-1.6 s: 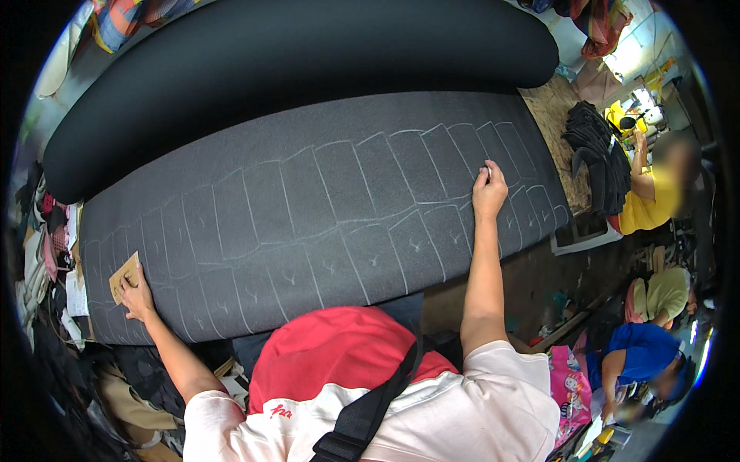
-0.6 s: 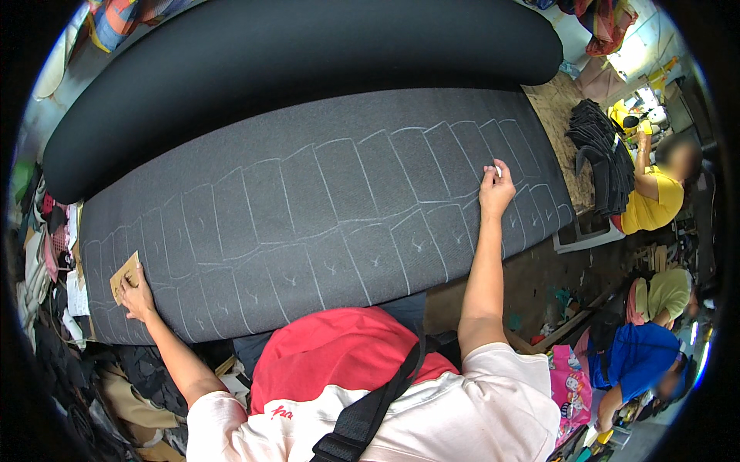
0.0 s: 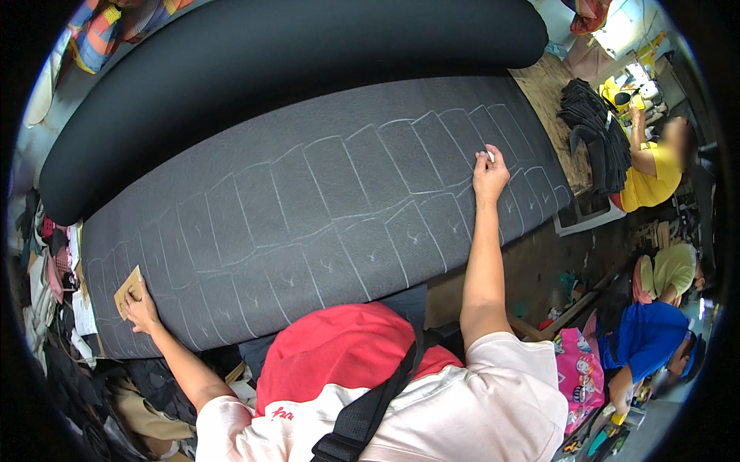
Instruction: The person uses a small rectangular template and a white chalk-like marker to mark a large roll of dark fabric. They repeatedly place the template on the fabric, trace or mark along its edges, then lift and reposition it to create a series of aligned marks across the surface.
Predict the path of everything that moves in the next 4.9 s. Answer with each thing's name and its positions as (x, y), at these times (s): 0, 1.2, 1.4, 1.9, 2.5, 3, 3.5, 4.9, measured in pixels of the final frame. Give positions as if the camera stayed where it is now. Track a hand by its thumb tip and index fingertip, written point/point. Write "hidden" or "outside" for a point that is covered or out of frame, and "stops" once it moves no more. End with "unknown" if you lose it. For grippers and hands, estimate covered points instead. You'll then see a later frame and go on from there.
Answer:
tan cardboard template: (128, 291) (396, 187) (403, 186) (469, 127) (559, 105) (529, 138) stops
white chalk with pale wrapping strip: (490, 156) (485, 154) (505, 144) (523, 148) (562, 177) (557, 172) (554, 166) (554, 163)
left hand: (140, 280)/(124, 293) (390, 207)/(386, 171) (395, 206)/(390, 172) (459, 116)/(457, 114) (536, 111)/(543, 102) (519, 156)/(523, 135) (515, 135)/(514, 114) (529, 148)/(521, 132)
right hand: (483, 153)/(486, 146) (478, 157)/(476, 146) (498, 145)/(496, 137) (515, 145)/(518, 139) (574, 181)/(564, 172) (558, 163)/(559, 163) (552, 156)/(554, 157) (555, 162)/(555, 159)

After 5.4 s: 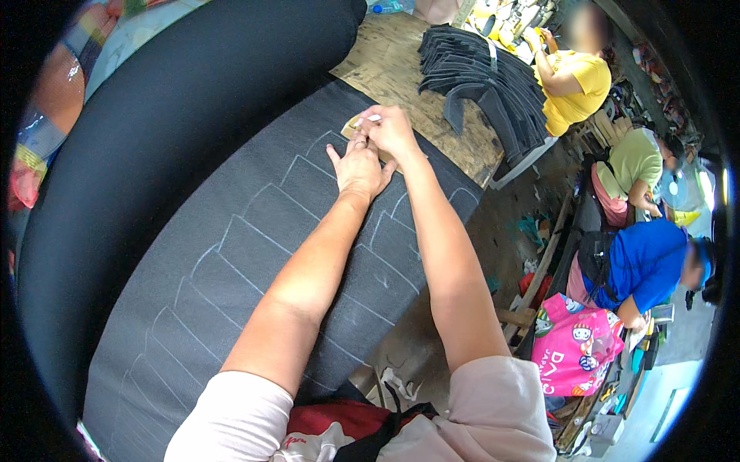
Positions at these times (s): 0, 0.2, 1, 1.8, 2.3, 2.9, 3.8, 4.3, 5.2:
tan cardboard template: (368, 136) (382, 151) (383, 142) (381, 143) (146, 357) (147, 389) stops
white chalk with pale wrapping strip: (373, 118) (351, 120) (423, 158) (411, 169) (423, 150) (86, 408) (94, 376) (100, 382) (103, 379)
left hand: (391, 163)/(370, 135) (388, 167)/(370, 139) (395, 162)/(371, 135) (392, 166)/(372, 138) (160, 371)/(136, 365) (94, 417)/(83, 403) (94, 382)/(84, 368) (97, 384)/(87, 372) (98, 381)/(81, 357)
right hand: (363, 121)/(361, 118) (344, 129)/(342, 127) (426, 149)/(430, 150) (415, 162)/(415, 156) (423, 152)/(423, 142) (93, 413)/(84, 402) (103, 381)/(100, 375) (101, 386)/(96, 379) (102, 383)/(93, 383)

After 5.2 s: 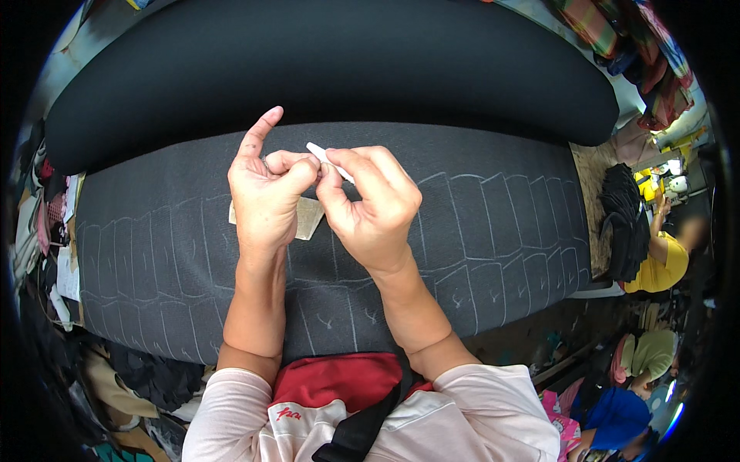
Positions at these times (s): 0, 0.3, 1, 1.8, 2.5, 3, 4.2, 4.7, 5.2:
white chalk with pale wrapping strip: (328, 162) (330, 159) (338, 148) (348, 173) (342, 183) (342, 193) (340, 129) (327, 128) (335, 125)
left hand: (311, 157)/(282, 115) (310, 155)/(284, 115) (317, 157)/(316, 122) (330, 166)/(333, 157) (317, 170)/(318, 164) (322, 174)/(320, 171) (330, 179)/(341, 152) (326, 144)/(339, 129) (323, 144)/(328, 140)
right hand: (329, 164)/(333, 153) (332, 163)/(335, 149) (350, 145)/(334, 154) (340, 161)/(334, 140) (345, 162)/(342, 149) (337, 179)/(339, 165) (367, 138)/(364, 130) (358, 141)/(353, 136) (337, 152)/(338, 137)

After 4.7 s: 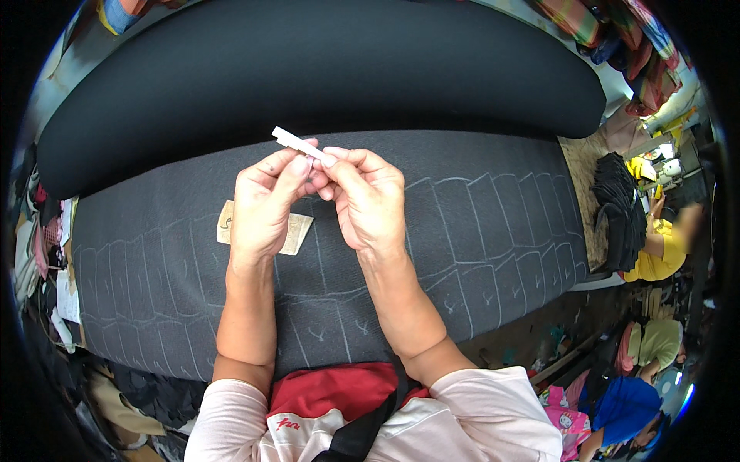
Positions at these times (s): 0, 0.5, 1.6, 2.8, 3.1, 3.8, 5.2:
white chalk with pale wrapping strip: (301, 144) (309, 141) (318, 170) (339, 171) (333, 173) (340, 163) (344, 159)
left hand: (300, 161)/(314, 144) (298, 161)/(304, 156) (318, 179)/(314, 182) (305, 188)/(307, 189) (296, 176)/(306, 183) (277, 158)/(288, 163) (326, 181)/(324, 172)
right hand: (332, 155)/(327, 151) (312, 168)/(313, 153) (325, 162)/(311, 155) (328, 163)/(332, 157) (316, 162)/(327, 160) (329, 152)/(338, 152) (323, 154)/(339, 154)

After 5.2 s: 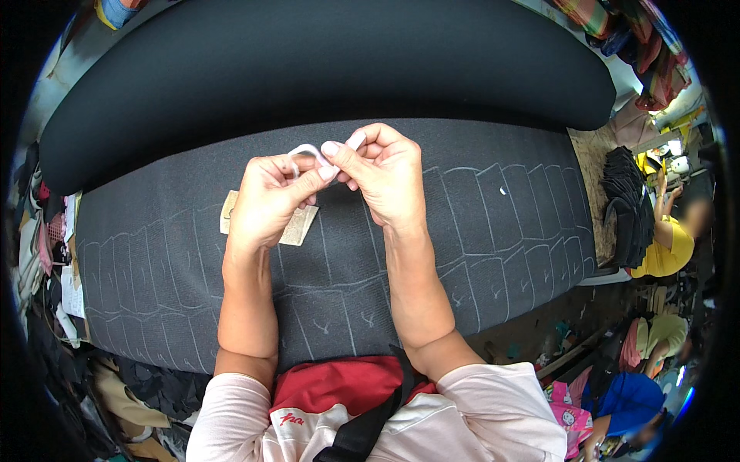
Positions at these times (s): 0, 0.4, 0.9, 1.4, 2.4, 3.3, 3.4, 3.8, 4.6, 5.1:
white chalk with pale wrapping strip: (349, 147) (340, 149) (343, 145) (356, 135) (326, 149) (323, 150) (323, 151) (322, 150) (321, 142) (328, 148)
left hand: (331, 170)/(329, 161) (320, 157)/(323, 166) (315, 154)/(322, 156) (291, 134)/(227, 110) (281, 152)/(281, 111) (293, 148)/(300, 138) (292, 148)/(301, 140) (293, 144)/(304, 144) (305, 145)/(315, 131) (306, 147)/(313, 137)
right hand: (328, 142)/(345, 142) (337, 149)/(330, 140) (332, 146)/(342, 143) (358, 131)/(358, 123) (315, 152)/(326, 129) (312, 149)/(316, 132) (312, 149)/(316, 133) (314, 148)/(319, 127) (330, 140)/(329, 122) (317, 145)/(319, 138)

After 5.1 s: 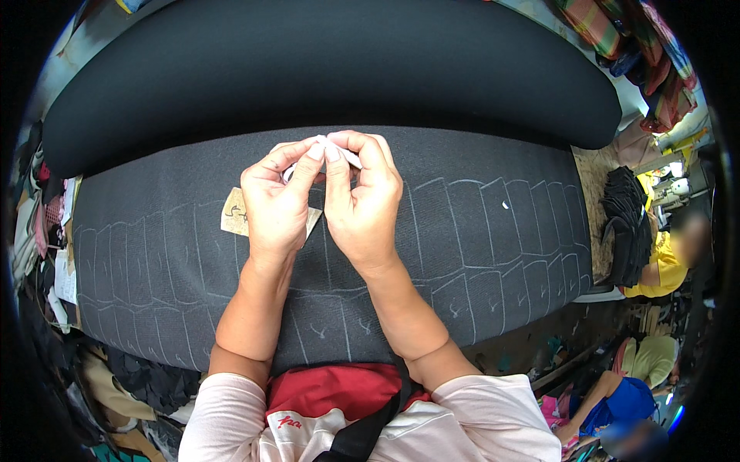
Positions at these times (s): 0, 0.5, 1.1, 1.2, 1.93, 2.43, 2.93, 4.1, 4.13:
left hand: (318, 150)/(325, 140) (323, 149)/(330, 146) (323, 149)/(333, 146) (324, 149)/(333, 142) (319, 148)/(326, 149) (325, 151)/(332, 154) (325, 154)/(335, 157) stops
right hand: (329, 148)/(332, 141) (344, 144)/(332, 135) (345, 137)/(335, 132) (343, 139)/(335, 136) (335, 142)/(326, 145) (349, 134)/(335, 145) (357, 131)/(335, 144) (345, 142)/(332, 141) (347, 141)/(332, 140)

